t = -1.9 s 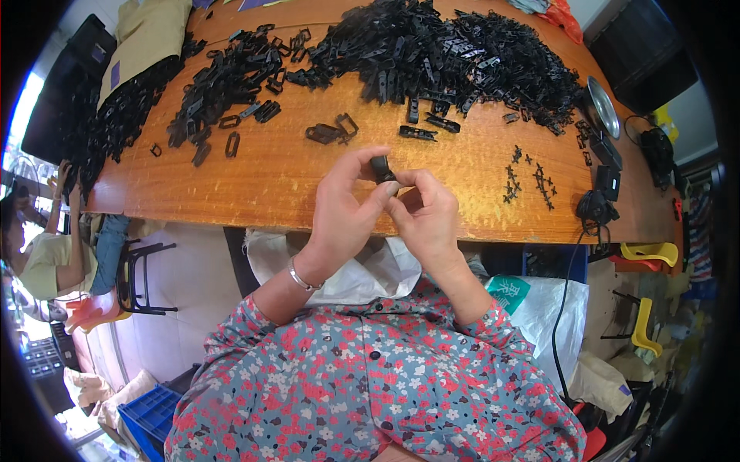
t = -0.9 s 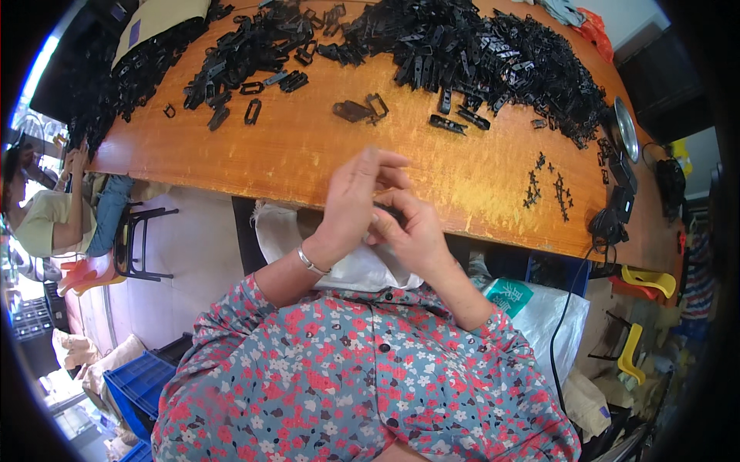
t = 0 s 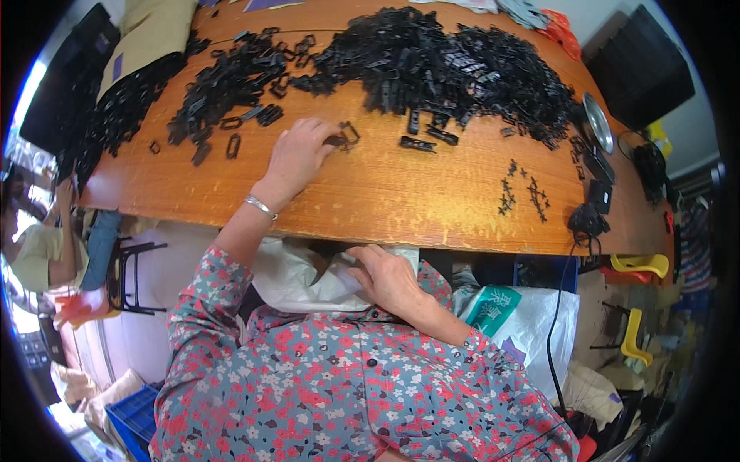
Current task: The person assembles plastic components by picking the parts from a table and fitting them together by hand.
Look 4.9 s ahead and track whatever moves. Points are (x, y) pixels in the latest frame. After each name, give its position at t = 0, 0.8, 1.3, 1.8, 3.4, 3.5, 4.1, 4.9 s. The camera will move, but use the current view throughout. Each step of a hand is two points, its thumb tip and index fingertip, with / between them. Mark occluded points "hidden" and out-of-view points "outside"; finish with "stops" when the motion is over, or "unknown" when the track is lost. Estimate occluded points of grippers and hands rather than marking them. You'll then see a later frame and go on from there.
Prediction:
black plastic oval frame: (333, 140) (376, 174) (396, 174) (399, 179) (417, 223) (416, 221) (403, 194) (400, 205)
small black plastic insert: (508, 132) (499, 133) (462, 154) (419, 178) (426, 219) (425, 217) hidden hidden
black plastic clip lever: (417, 144) (417, 144) (417, 144) (417, 144) hidden hidden (397, 178) (392, 192)
left hand: (330, 144)/(335, 127) (375, 186)/(367, 172) (397, 186)/(394, 165) (398, 190)/(397, 166) (412, 152)/(401, 147) (408, 154)/(398, 147) (397, 190)/(399, 165) (384, 196)/(388, 180)
right hand: (354, 267)/(356, 249) (505, 138)/(506, 128) (456, 161)/(466, 159) (415, 190)/(421, 176) (420, 220)/(409, 216) (418, 220)/(408, 214) (397, 211)/(403, 193) (388, 215)/(391, 198)

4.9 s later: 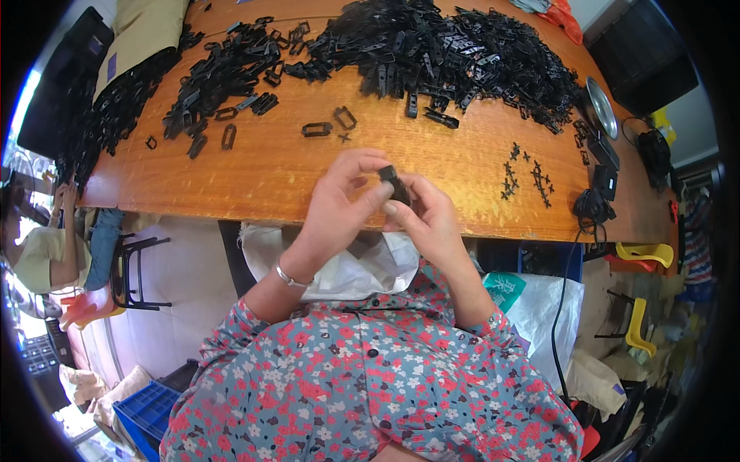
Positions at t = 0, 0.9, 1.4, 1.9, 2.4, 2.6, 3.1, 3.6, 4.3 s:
black plastic oval frame: (398, 191) (356, 219) hidden hidden hidden hidden hidden hidden hidden
black plastic clip lever: (390, 177) (352, 214) hidden hidden hidden hidden hidden hidden hidden
black plastic oval frame: (317, 129) (317, 129) (317, 129) (337, 131) (385, 159) (391, 161) (402, 167) (399, 167) (409, 181)
small black plastic insert: hidden hidden hidden hidden (470, 116) (466, 130) (444, 158) (436, 159) (413, 177)
left hand: (381, 181)/(386, 165) (342, 159)/(368, 164) (336, 160)/(340, 149) (332, 148)/(337, 124) (382, 173)/(383, 147) (388, 174)/(389, 149) (400, 179)/(402, 156) (397, 176)/(399, 156) (402, 180)/(414, 167)
right hand: (386, 201)/(389, 184) (358, 228)/(352, 223) (353, 251)/(356, 236) (487, 128)/(486, 124) (475, 124)/(482, 118) (464, 147)/(473, 142) (450, 166)/(455, 160) (443, 167)/(447, 162) (410, 187)/(409, 181)

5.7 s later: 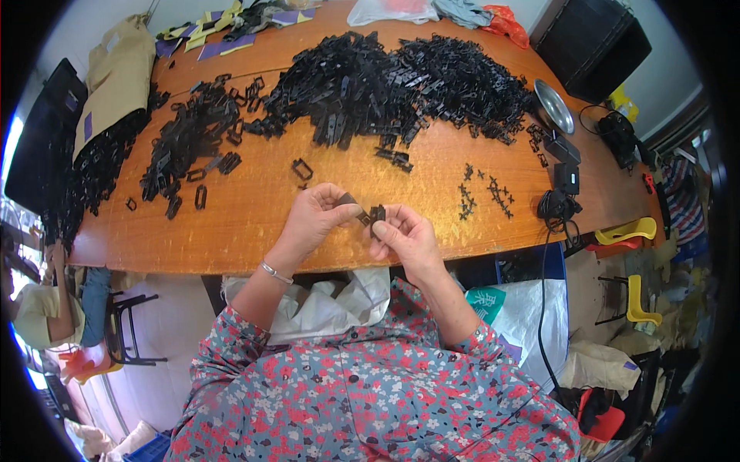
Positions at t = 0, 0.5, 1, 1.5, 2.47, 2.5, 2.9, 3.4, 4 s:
black plastic oval frame: (377, 219) (361, 235) (350, 235) (348, 240) (336, 268) (338, 270) (311, 265) (317, 281) hidden
small black plastic insert: (378, 216) (361, 231) hidden hidden hidden hidden hidden hidden hidden
black plastic clip lever: (354, 209) (346, 235) (341, 227) (339, 232) (330, 267) (332, 269) (305, 262) (310, 280) hidden
left hand: (355, 209)/(349, 206) (342, 236)/(343, 226) (338, 234)/(335, 213) (340, 243)/(337, 216) (300, 215)/(354, 224) (308, 223)/(360, 233) (281, 216)/(307, 219) (292, 236)/(306, 237) (303, 177)/(310, 160)
right hand: (375, 225)/(371, 216) (364, 234)/(356, 231) (347, 247)/(354, 238) (337, 249)/(352, 237) (326, 273)/(322, 271) (327, 277)/(322, 274) (308, 273)/(305, 274) (317, 289)/(310, 288) (409, 181)/(412, 173)

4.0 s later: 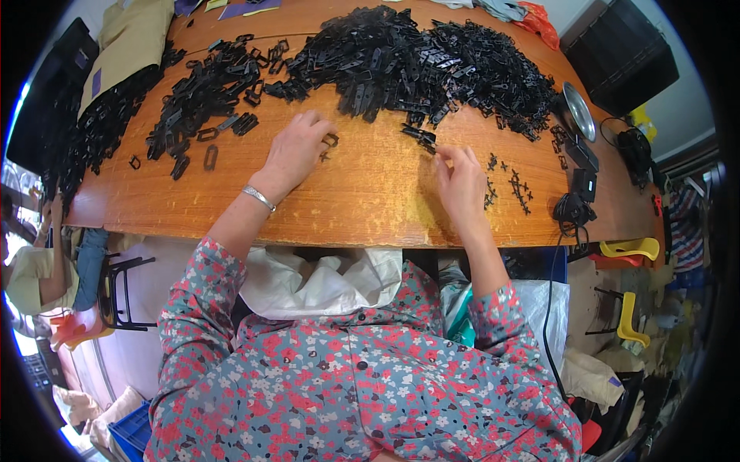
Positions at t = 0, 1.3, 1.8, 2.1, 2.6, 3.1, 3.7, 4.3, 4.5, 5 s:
black plastic oval frame: (330, 141) (371, 192) (368, 192) (365, 193) (366, 192) (408, 202) (409, 214) (369, 192) (369, 188) (357, 199)
small black plastic insert: (429, 147) (396, 196) (404, 196) (373, 192) (370, 192) (409, 202) (408, 211) hidden hidden hidden
black plastic clip lever: (419, 134) (419, 134) (419, 134) (419, 134) (419, 134) (419, 134) (414, 146) (357, 172) (355, 175) (354, 193)
left hand: (323, 146)/(333, 129) (362, 203)/(370, 165) (360, 202)/(365, 161) (360, 202)/(365, 161) (364, 197)/(366, 168) (407, 188)/(407, 186) (403, 145)/(407, 141) (358, 186)/(362, 157) (362, 194)/(360, 159) (354, 208)/(360, 182)
right hand: (435, 163)/(438, 155) (406, 189)/(404, 181) (409, 193)/(408, 188) (378, 189)/(378, 184) (375, 194)/(380, 186) (420, 191)/(400, 197) (423, 209)/(403, 208) (373, 200)/(374, 182) (366, 203)/(374, 188) (354, 212)/(363, 195)

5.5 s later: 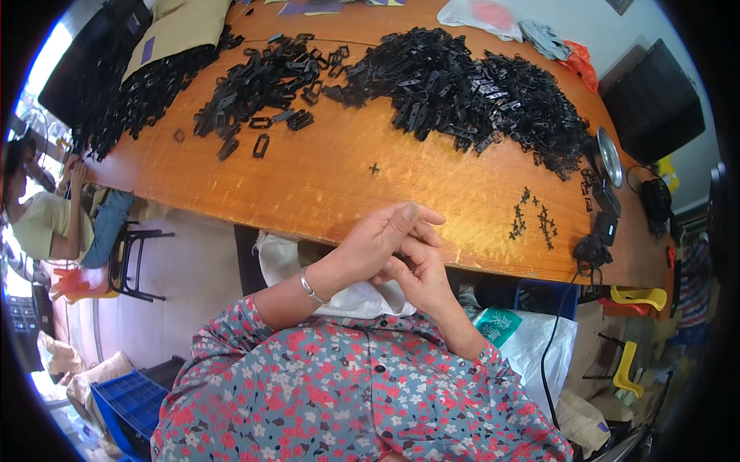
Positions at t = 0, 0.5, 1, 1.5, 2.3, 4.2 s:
black plastic oval frame: (382, 232) (360, 252) hidden hidden hidden hidden
black plastic clip lever: (379, 227) (356, 248) hidden hidden hidden hidden
black plastic oval frame: (302, 121) (302, 121) (302, 121) (321, 125) (421, 178) (464, 250)
small black plastic insert: hidden hidden hidden hidden (497, 163) (463, 249)
left hand: (413, 204)/(435, 223) (350, 182)/(368, 193) (327, 171)/(327, 160) (316, 135)/(314, 128) (412, 168)/(420, 166) (481, 168)/(480, 159)
right hand: (380, 256)/(372, 250) (362, 266)/(359, 262) (365, 282)/(365, 264) (464, 192)/(464, 187) (506, 166)/(508, 166) (481, 244)/(456, 243)

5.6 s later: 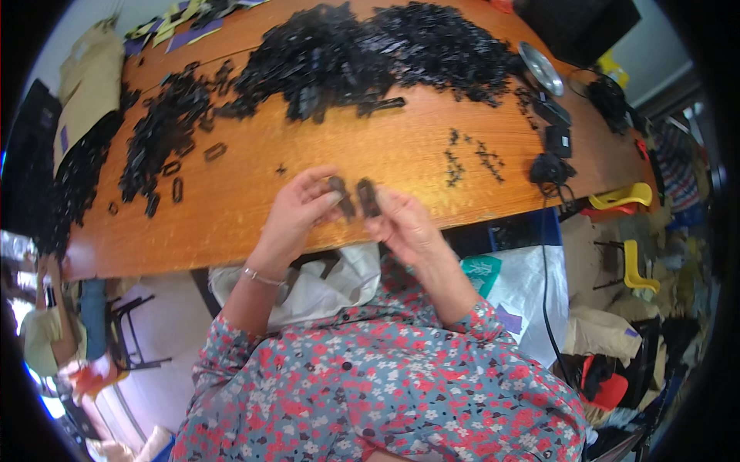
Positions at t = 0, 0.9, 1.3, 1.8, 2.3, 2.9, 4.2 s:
black plastic oval frame: (368, 198) (341, 204) (317, 231) (301, 238) (306, 262) hidden hidden
black plastic clip lever: (341, 196) (339, 197) (314, 226) (302, 234) (305, 258) hidden hidden
black plastic oval frame: (215, 151) (215, 151) (215, 151) (215, 151) (215, 151) (228, 156) (300, 173)
left hand: (336, 196)/(337, 180) (339, 209)/(337, 184) (289, 169)/(336, 177) (277, 186)/(304, 189) (273, 213)/(282, 213) (226, 157)/(221, 151) (294, 176)/(296, 168)
right hand: (380, 192)/(361, 194) (339, 216)/(347, 194) (320, 238)/(315, 234) (294, 255)/(290, 249) (308, 273)/(304, 267) (409, 131)/(410, 124) (426, 84)/(421, 68)

